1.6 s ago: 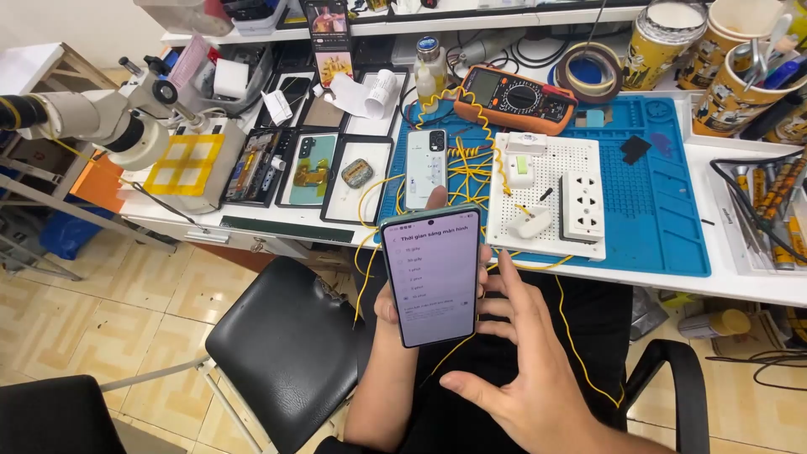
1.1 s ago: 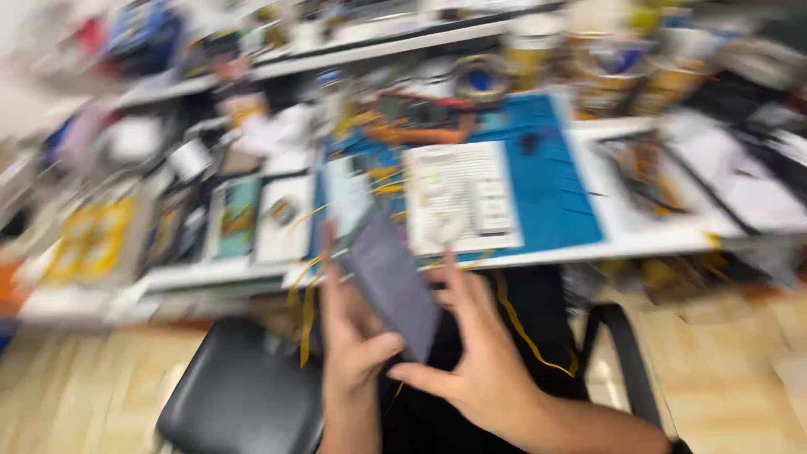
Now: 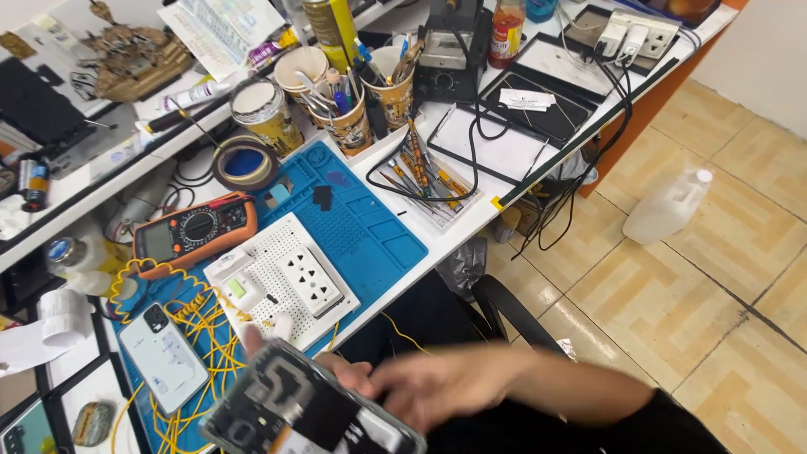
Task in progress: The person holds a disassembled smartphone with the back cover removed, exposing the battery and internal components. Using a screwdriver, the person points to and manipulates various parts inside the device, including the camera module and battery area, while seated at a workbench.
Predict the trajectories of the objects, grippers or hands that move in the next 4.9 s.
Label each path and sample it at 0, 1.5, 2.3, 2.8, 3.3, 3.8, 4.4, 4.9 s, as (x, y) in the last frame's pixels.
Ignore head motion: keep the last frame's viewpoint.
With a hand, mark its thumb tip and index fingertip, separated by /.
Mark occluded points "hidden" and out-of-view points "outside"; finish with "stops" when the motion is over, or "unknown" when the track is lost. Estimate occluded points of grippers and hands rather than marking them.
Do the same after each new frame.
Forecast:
smartphone with back cover removed: (315, 414) outside outside stops
black and yellow electric screwdriver: hidden (512, 320) (411, 373) (405, 384) (395, 389) (389, 392) (383, 394) (376, 395)
left hand: (237, 384)/(313, 354) outside/(255, 418) outside/(255, 440) outside/(262, 440) outside/(263, 440) outside/(266, 441) outside/(272, 432) outside/(268, 431)
right hand: (421, 394)/(371, 382) (467, 307)/(441, 230) (426, 389)/(360, 359) (418, 399)/(350, 372) (407, 401)/(338, 378) (405, 406)/(333, 382) (403, 409)/(329, 388) (396, 408)/(322, 387)

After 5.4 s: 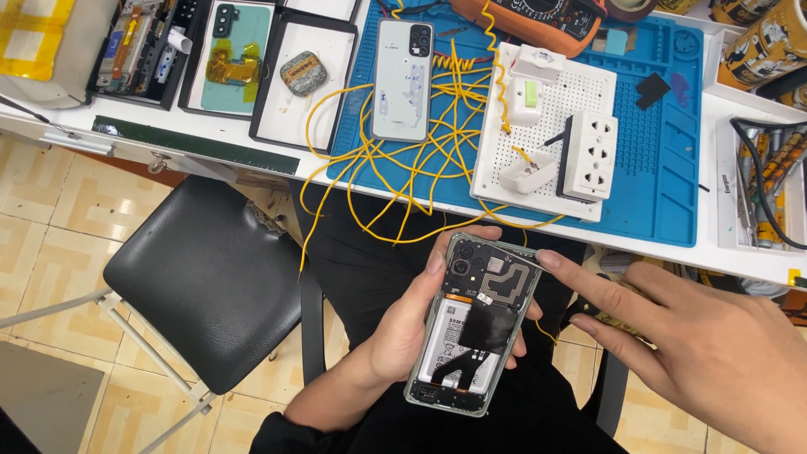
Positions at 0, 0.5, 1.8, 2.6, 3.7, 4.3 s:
smartphone with back cover removed: (473, 324) (477, 325) (478, 331) (479, 330) (486, 335) (486, 336)
black and yellow electric screwdriver: (598, 310) (617, 317) (617, 321) (614, 318) stops
left hand: (445, 256)/(497, 239) (448, 259)/(505, 243) (451, 258)/(521, 247) (455, 260)/(523, 246) (463, 261)/(531, 251) (462, 263)/(533, 254)
right hand: (588, 333)/(551, 254) (613, 331)/(576, 258) (612, 336)/(578, 264) (610, 339)/(573, 263) (602, 334)/(565, 261) (604, 342)/(569, 264)

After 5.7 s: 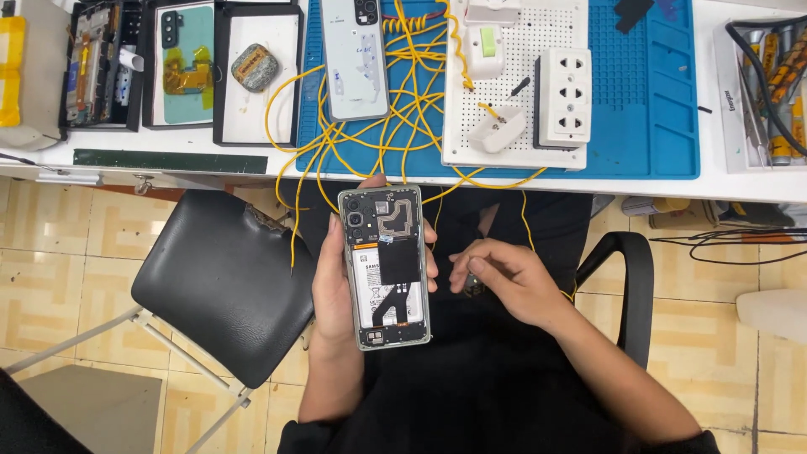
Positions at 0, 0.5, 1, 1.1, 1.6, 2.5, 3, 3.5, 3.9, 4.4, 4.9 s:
smartphone with back cover removed: (386, 267) (385, 269) (393, 270) (395, 269) (394, 270) (394, 271) (397, 271) (399, 279) (397, 280) (406, 296) (435, 321)
black and yellow electric screwdriver: (474, 285) (492, 321) (491, 324) (490, 323) (490, 323) (488, 325) (494, 326) (490, 330) (509, 327) (533, 309) (557, 288)
left hand: (336, 217)/(383, 177) (338, 217)/(385, 181) (349, 218)/(397, 185) (352, 218)/(399, 185) (351, 219)/(398, 186) (348, 219)/(397, 184) (353, 219)/(404, 187) (354, 221)/(405, 183) (351, 220)/(402, 182) (361, 237)/(420, 200) (396, 259)/(464, 227)
right hand: (471, 262)/(456, 266) (479, 263)/(477, 267) (481, 254)/(477, 258) (478, 255)/(474, 259) (479, 247)/(474, 255) (479, 256)/(468, 263) (492, 247)/(483, 259) (525, 233)/(504, 262) (525, 236)/(520, 250) (544, 297)/(541, 256) (545, 315)/(497, 231)

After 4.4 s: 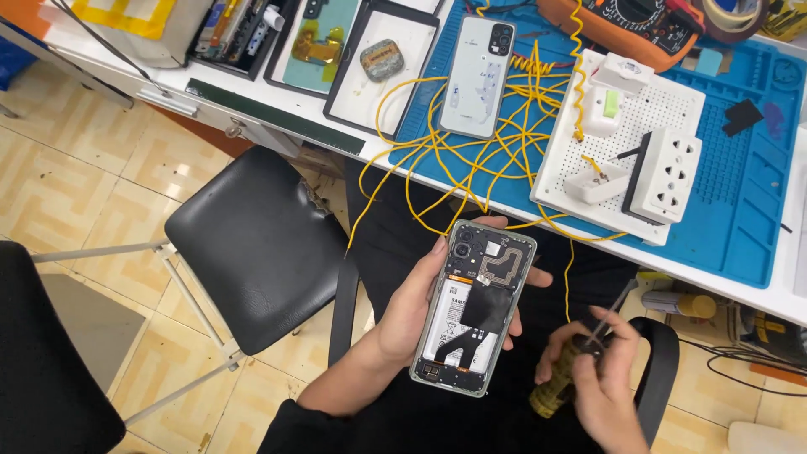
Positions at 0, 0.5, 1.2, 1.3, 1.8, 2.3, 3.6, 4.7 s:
smartphone with back cover removed: (472, 308) (499, 339) (504, 340) (505, 340) (504, 338) (503, 338) (508, 345) (509, 350)
black and yellow electric screwdriver: (570, 362) (622, 346) (621, 347) (622, 347) (618, 346) (616, 345) (631, 353) (647, 353)
left hand: (448, 238)/(509, 223) (482, 269)/(547, 261) (491, 274)/(554, 266) (490, 273)/(555, 267) (491, 275)/(554, 265) (488, 274)/(554, 259) (497, 276)/(563, 270) (500, 279)/(572, 282)
right hand: (585, 354)/(592, 314) (599, 369)/(574, 274) (604, 356)/(568, 275) (605, 356)/(569, 275) (600, 353)/(566, 272) (601, 354)/(564, 270) (613, 363)/(577, 277) (626, 365)/(576, 280)

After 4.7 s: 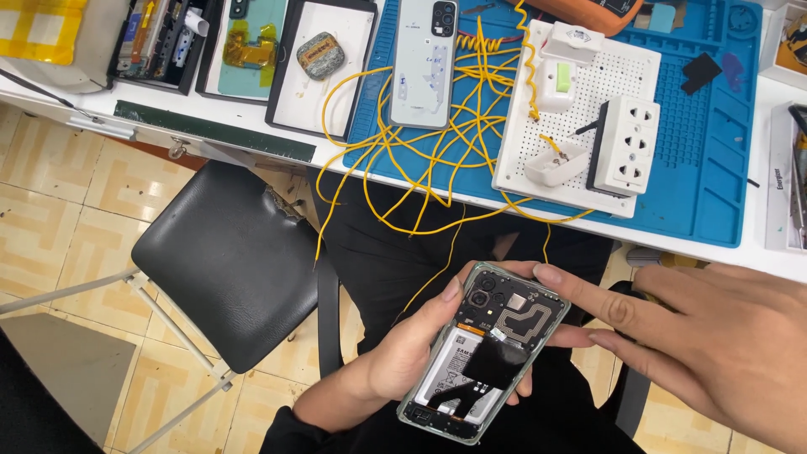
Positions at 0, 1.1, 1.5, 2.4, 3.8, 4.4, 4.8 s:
smartphone with back cover removed: (483, 352) (486, 349) (488, 347) (490, 292) (479, 275) (471, 266) (468, 266)
black and yellow electric screwdriver: (623, 334) (612, 329) (576, 339) (502, 358) (483, 348) (480, 360) (481, 366)
left hand: (464, 280)/(542, 269) (461, 282)/(534, 268) (466, 278)/(534, 262) (429, 248)/(492, 217) (413, 239)/(465, 195) (401, 235)/(456, 189) (398, 233)/(454, 185)
right hand: (605, 346)/(546, 268) (582, 344)/(544, 257) (580, 338)/(537, 257) (477, 356)/(475, 278) (453, 344)/(461, 261) (455, 362)/(458, 281) (458, 368)/(457, 288)

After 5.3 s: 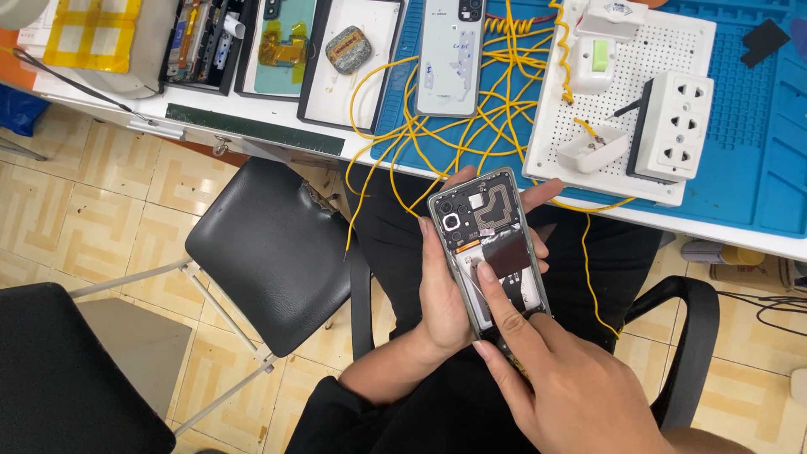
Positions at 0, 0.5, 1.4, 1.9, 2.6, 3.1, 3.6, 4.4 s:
smartphone with back cover removed: (490, 252) (491, 255) (488, 257) (479, 268) (477, 262) (477, 257) (475, 254) (474, 247)
black and yellow electric screwdriver: (508, 353) (505, 340) (514, 357) (530, 370) (530, 370) (527, 370) (527, 373) (524, 364)
left hand: (420, 220)/(475, 171) (423, 219)/(478, 175) (420, 221)/(480, 173) (413, 241)/(476, 188) (407, 226)/(473, 177) (405, 217)/(469, 169) (406, 213)/(466, 165) (409, 204)/(461, 158)
right hand: (483, 354)/(484, 275) (480, 342)/(481, 263) (490, 357)/(487, 277) (505, 366)/(497, 297) (506, 370)/(500, 298) (505, 369)/(497, 299) (504, 370)/(496, 301) (502, 362)/(494, 291)

